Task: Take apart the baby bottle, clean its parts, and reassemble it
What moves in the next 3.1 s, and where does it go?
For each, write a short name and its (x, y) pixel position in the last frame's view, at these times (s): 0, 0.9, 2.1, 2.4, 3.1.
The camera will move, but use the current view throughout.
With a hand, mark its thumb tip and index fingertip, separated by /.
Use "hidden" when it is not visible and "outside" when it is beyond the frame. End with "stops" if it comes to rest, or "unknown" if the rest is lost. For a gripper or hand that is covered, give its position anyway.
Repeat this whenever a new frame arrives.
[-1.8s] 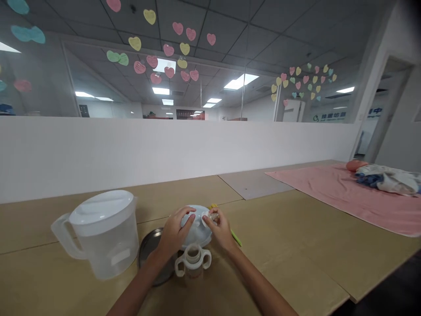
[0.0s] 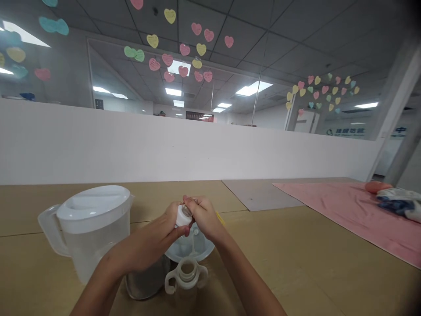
translucent pitcher with white lid: (97, 230) (97, 230) (97, 230) (105, 231) (120, 234)
white screw collar ring: (183, 216) (193, 223) (183, 247) stops
clear silicone nipple: (187, 211) (202, 209) hidden hidden (192, 242)
left hand: (186, 223)/(190, 219) (197, 230)/(197, 220) unknown
right hand: (184, 196)/(186, 217) (204, 197)/(201, 209) (190, 279)/(191, 253) (189, 279)/(188, 258) (186, 280)/(187, 261)

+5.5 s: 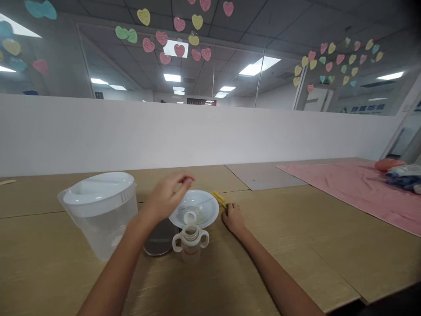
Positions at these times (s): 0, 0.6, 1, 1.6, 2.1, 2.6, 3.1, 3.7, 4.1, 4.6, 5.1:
weighted straw with round disc: hidden hidden (200, 187) (190, 190) (182, 177) (152, 227) (151, 232) (150, 238) stops
clear plastic bottle cap: hidden hidden hidden hidden hidden hidden hidden (184, 192) (193, 202) (161, 203) (162, 209)
yellow sponge brush with green handle: (221, 201) (222, 199) (239, 173) (210, 189) (195, 206) (199, 201) (205, 192) (207, 190) (202, 207) (210, 185) (207, 188)
left hand: (186, 184)/(191, 184) (196, 215)/(199, 216) (200, 192)/(202, 194) (191, 189)/(189, 190) (183, 177)/(187, 179) (157, 206)/(158, 208) (177, 202)/(178, 202) (187, 195)/(186, 189) (199, 193)/(200, 201) (158, 202)/(167, 193) (161, 210)/(170, 195)
right hand: (226, 212)/(226, 208) (231, 208)/(228, 205) (236, 197)/(239, 186) (219, 208)/(216, 196) (215, 216)/(209, 210) (218, 213)/(214, 209) (220, 208)/(217, 206) (221, 206)/(218, 206) (218, 216)/(212, 208) (224, 202)/(221, 197) (222, 204)/(220, 200)

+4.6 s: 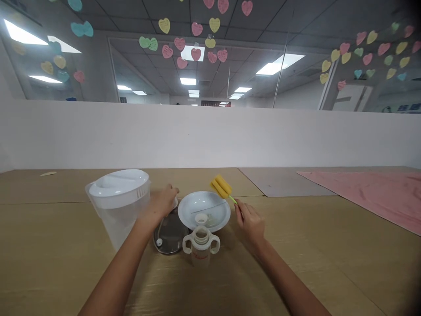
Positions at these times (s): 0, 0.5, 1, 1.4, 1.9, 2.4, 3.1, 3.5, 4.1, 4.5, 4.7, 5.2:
white screw collar ring: (201, 219) (201, 219) (201, 219) (201, 219) (201, 219) (201, 219) (201, 219) (204, 217) (207, 186) (176, 185) (171, 199) (173, 218)
clear silicone nipple: (210, 219) (210, 219) (210, 219) (210, 217) (203, 191) (186, 186) (177, 228) stops
clear plastic bottle cap: (172, 202) (173, 208) (174, 211) stops
yellow sponge brush with green handle: (222, 188) (219, 190) (218, 191) (219, 189) (216, 192) (214, 197) stops
left hand: (170, 201)/(178, 192) (172, 208)/(181, 195) (173, 214)/(181, 196) (209, 217)/(213, 211) (202, 194)/(202, 190) (191, 183)/(189, 184) (174, 220)/(180, 215) (205, 223)/(202, 224) (207, 190)/(203, 191) (180, 189)/(178, 179) (174, 205)/(175, 195) (171, 227)/(172, 216)
right hand: (237, 207)/(233, 201) (234, 208)/(232, 204) (234, 208)/(231, 205) (236, 211)/(231, 203) (235, 212)/(229, 204) (234, 215)/(227, 208) (236, 213)/(229, 206) (236, 213)/(230, 206) (235, 216)/(229, 209) stops

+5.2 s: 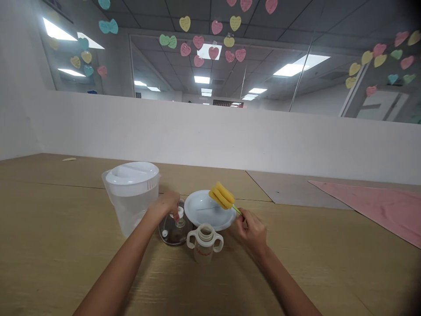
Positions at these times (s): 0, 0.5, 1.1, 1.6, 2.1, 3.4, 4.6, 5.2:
baby bottle body with two handles: (205, 242) (205, 242) (210, 248) (186, 180) (187, 183) (202, 183) (223, 243) (223, 243)
white screw collar ring: (180, 212) (182, 223) stops
weighted straw with round disc: (166, 225) (166, 225) (166, 225) (166, 225) (166, 225) (166, 225) hidden (183, 194)
yellow sponge brush with green handle: (223, 197) (223, 197) (232, 173) (201, 170) (208, 188) (232, 197) (242, 220) (242, 220)
left hand: (177, 221)/(178, 211) (178, 231)/(184, 215) (209, 259)/(220, 236) (198, 184)/(194, 168) (190, 191)/(202, 179) (207, 190)/(206, 173) unknown
right hand: (243, 217)/(237, 211) (241, 217)/(236, 212) (244, 197)/(238, 191) (236, 187)/(229, 185) (230, 195)/(225, 202) (243, 204)/(241, 202) (233, 207)/(232, 206) (207, 192)/(206, 198)

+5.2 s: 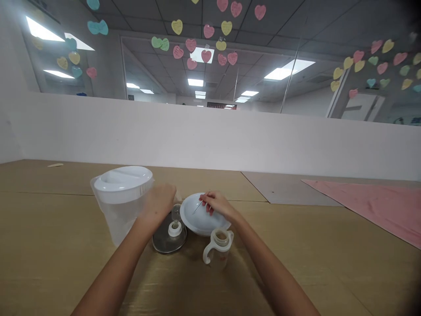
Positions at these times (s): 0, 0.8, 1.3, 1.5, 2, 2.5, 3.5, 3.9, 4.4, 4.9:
weighted straw with round disc: (178, 199) (203, 196) (205, 197) (207, 199) (214, 206) (213, 194) (207, 222) (206, 189) (228, 205) (228, 212)
thin wire straw brush: (200, 205) (240, 188) (234, 190) (228, 187) (227, 196) (224, 200) (222, 203) (217, 212) (213, 212) (206, 212)
left hand: (172, 198)/(172, 200) (201, 196)/(203, 202) (205, 197)/(206, 202) (208, 201)/(210, 204) (213, 207)/(216, 210) (215, 199)/(214, 204) (203, 222)/(205, 226) (208, 192)/(209, 196) (223, 215)/(225, 224) (175, 226)/(176, 223)
right hand: (203, 195)/(201, 202) (226, 182)/(219, 196) (221, 183)/(214, 198) (217, 181)/(212, 196) (232, 176)/(226, 190) (215, 181)/(212, 190) (224, 181)/(228, 193) (226, 188)/(229, 196) (222, 206)/(222, 208) (218, 206)/(221, 200)

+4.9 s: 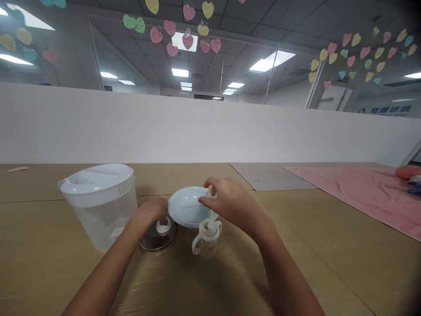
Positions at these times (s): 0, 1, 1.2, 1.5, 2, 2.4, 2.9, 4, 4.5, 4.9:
white screw collar ring: (163, 226) (196, 186) (196, 183) (197, 185) (223, 182) (212, 214) (209, 221) (206, 228) stops
clear silicone nipple: (163, 221) (195, 182) (194, 181) (197, 179) (214, 179) (214, 210) (211, 218) (206, 221) stops
weighted straw with round disc: (212, 202) (210, 222) (210, 222) (210, 222) (210, 222) hidden hidden hidden hidden hidden
left hand: (163, 221)/(164, 218) (189, 184)/(194, 183) (184, 175)/(188, 176) (190, 186)/(199, 182) (215, 240)/(216, 205) (214, 245)/(213, 212) (204, 244)/(199, 220) (205, 242)/(201, 220) (204, 242)/(201, 219) (203, 244)/(200, 216)
right hand: (203, 198)/(206, 191) (188, 192)/(183, 172) (186, 190)/(186, 160) (190, 189)/(189, 174) (212, 184)/(218, 190) (205, 214)/(207, 217) (208, 230)/(212, 213) (220, 231)/(220, 222) (206, 234)/(204, 214) (212, 231)/(207, 210)

